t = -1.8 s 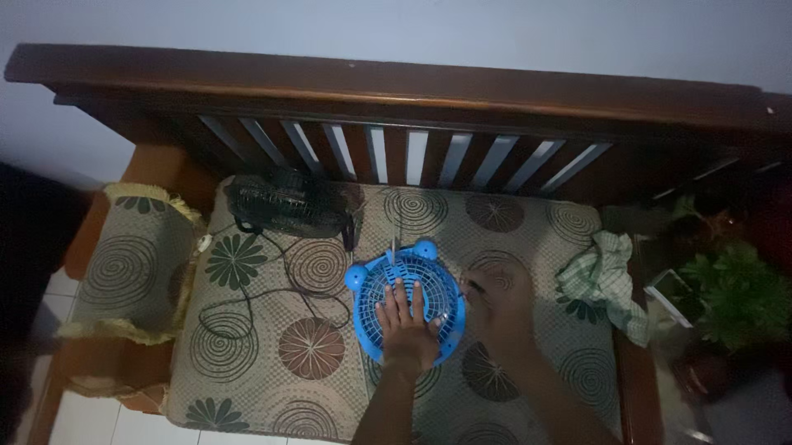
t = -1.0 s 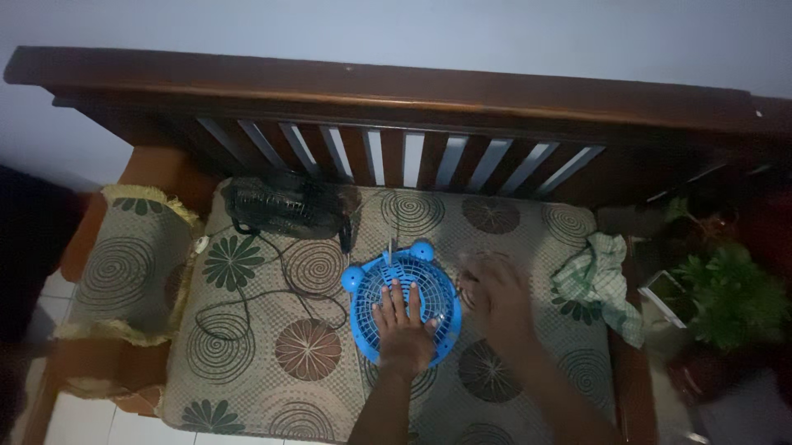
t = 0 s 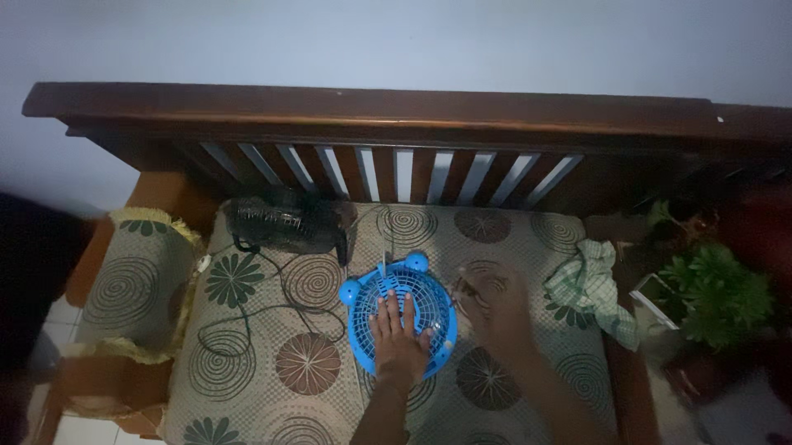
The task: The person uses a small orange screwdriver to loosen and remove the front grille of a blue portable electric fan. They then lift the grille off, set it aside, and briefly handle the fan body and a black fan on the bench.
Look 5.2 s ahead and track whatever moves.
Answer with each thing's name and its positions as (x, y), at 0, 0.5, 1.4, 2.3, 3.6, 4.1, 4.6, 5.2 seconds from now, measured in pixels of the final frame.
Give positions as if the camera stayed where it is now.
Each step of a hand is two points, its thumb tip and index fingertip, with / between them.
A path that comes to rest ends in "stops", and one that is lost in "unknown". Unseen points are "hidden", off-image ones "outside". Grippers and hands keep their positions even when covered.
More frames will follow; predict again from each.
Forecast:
small orange screwdriver: (462, 289) (463, 286) (453, 295) (457, 283) (463, 294) (479, 325) (466, 351) (462, 352)
right hand: (465, 300)/(466, 272) (468, 292)/(462, 266) (448, 300)/(456, 284) (458, 287)/(457, 264) (476, 302)/(463, 274) (500, 327)/(499, 311) (474, 354)/(466, 331) (461, 364)/(464, 339)

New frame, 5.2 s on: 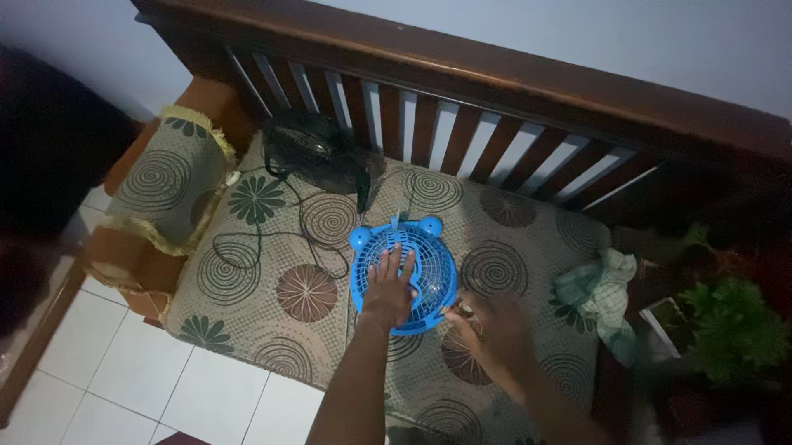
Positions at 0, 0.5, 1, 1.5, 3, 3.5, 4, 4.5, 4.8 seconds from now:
right hand: (449, 319)/(458, 297) (446, 321)/(445, 299) (445, 324)/(443, 295) (451, 321)/(444, 282) (443, 324)/(443, 302) (454, 319)/(442, 288) (452, 305)/(442, 284) (454, 308)/(447, 295) (445, 312)/(449, 284)

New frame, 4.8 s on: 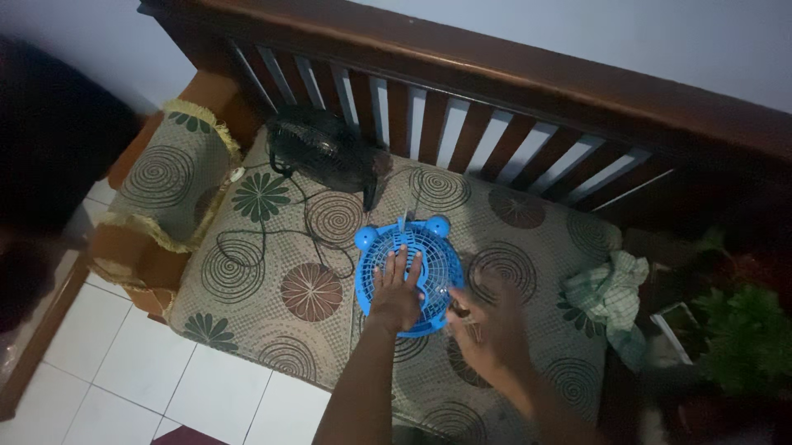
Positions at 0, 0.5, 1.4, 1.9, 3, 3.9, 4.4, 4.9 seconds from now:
small orange screwdriver: (457, 313) (455, 319) (451, 313) (452, 317) (488, 238) (449, 207) (441, 207) (441, 207)
right hand: (453, 316)/(457, 287) (458, 323)/(451, 300) (459, 320)/(452, 293) (452, 319)/(448, 304) (513, 240)/(518, 219) (455, 213)/(460, 189) (440, 207)/(441, 183) (441, 203)/(443, 183)

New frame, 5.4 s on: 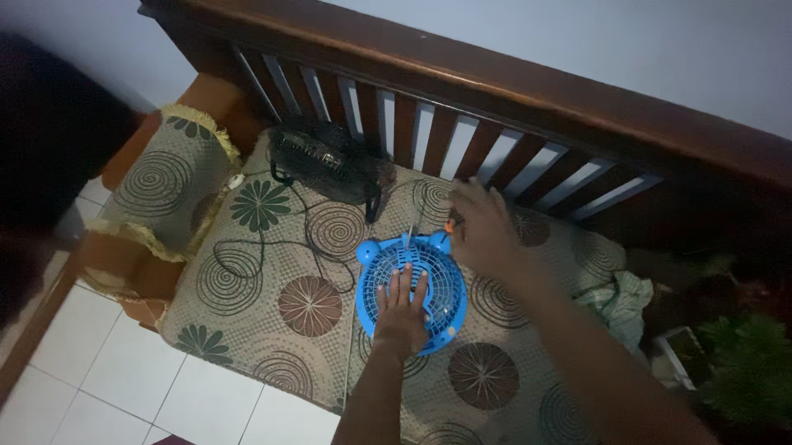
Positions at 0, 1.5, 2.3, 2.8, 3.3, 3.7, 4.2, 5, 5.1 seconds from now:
right hand: (458, 229)/(450, 197) (448, 233)/(447, 208) (449, 228)/(450, 215) (448, 230)/(453, 211) (452, 228)/(457, 205) (456, 237)/(453, 191) (463, 229)/(453, 201) stops

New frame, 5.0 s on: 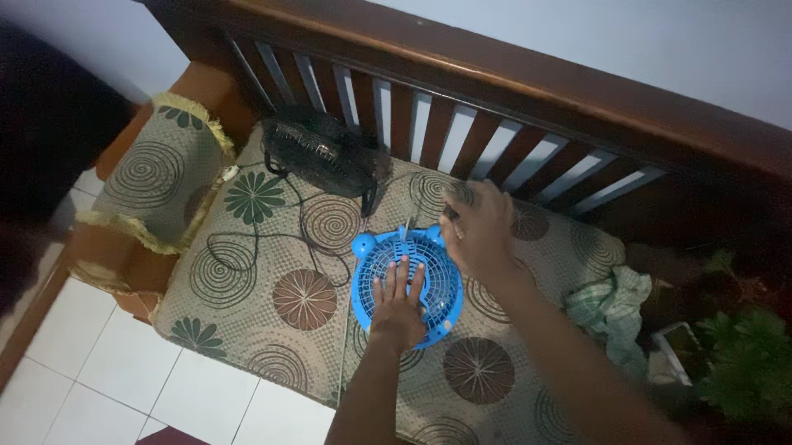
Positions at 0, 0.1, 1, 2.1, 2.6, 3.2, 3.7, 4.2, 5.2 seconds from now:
small orange screwdriver: (449, 218) (448, 217) (445, 219) (446, 211) (447, 213) (448, 217) (466, 214) (511, 273) (500, 290)
left hand: (420, 307)/(419, 265) (420, 307)/(419, 265) (419, 308)/(419, 264) (420, 307)/(419, 264) (419, 305)/(419, 263) (420, 308)/(419, 264) (419, 307)/(418, 264) (420, 312)/(420, 264) (412, 310)/(385, 275)
right hand: (448, 223)/(450, 194) (448, 218)/(450, 198) (451, 226)/(443, 190) (444, 215)/(449, 192) (445, 214)/(451, 194) (443, 221)/(451, 197) (483, 217)/(489, 199) (520, 297)/(527, 302) (488, 304)/(504, 303)

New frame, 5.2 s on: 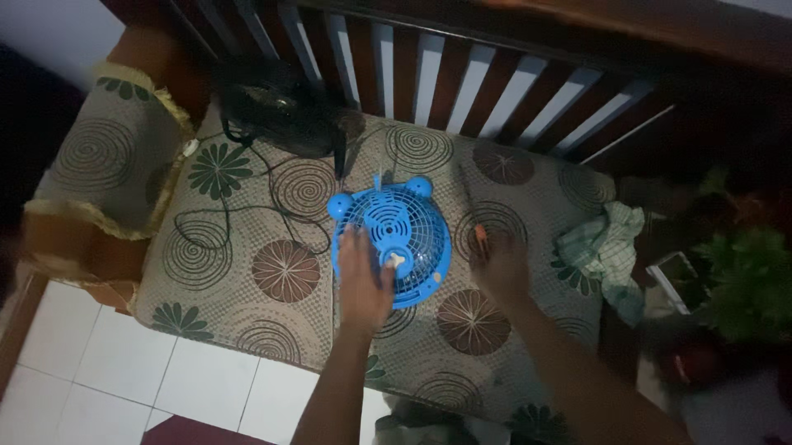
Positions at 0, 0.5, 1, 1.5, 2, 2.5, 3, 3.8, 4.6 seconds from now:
blue portable fan with grille: (391, 246) (385, 245) (387, 243) (385, 243) (379, 226) (385, 216) (385, 208) (394, 232) (398, 240)
left hand: (391, 262)/(360, 229) (366, 301)/(364, 284) (378, 315)/(357, 277) (394, 316)/(382, 290) (402, 285)/(376, 270) (410, 270)/(383, 245) (415, 264)/(389, 240) (414, 301)/(394, 287) (345, 239)/(343, 239)
right hand: (470, 250)/(486, 248) (355, 294)/(347, 212) (370, 286)/(355, 212) (390, 299)/(369, 236) (389, 268)/(367, 200) (366, 255)/(380, 172) (355, 217)/(378, 152) (371, 266)/(382, 197) (411, 212)/(414, 205)

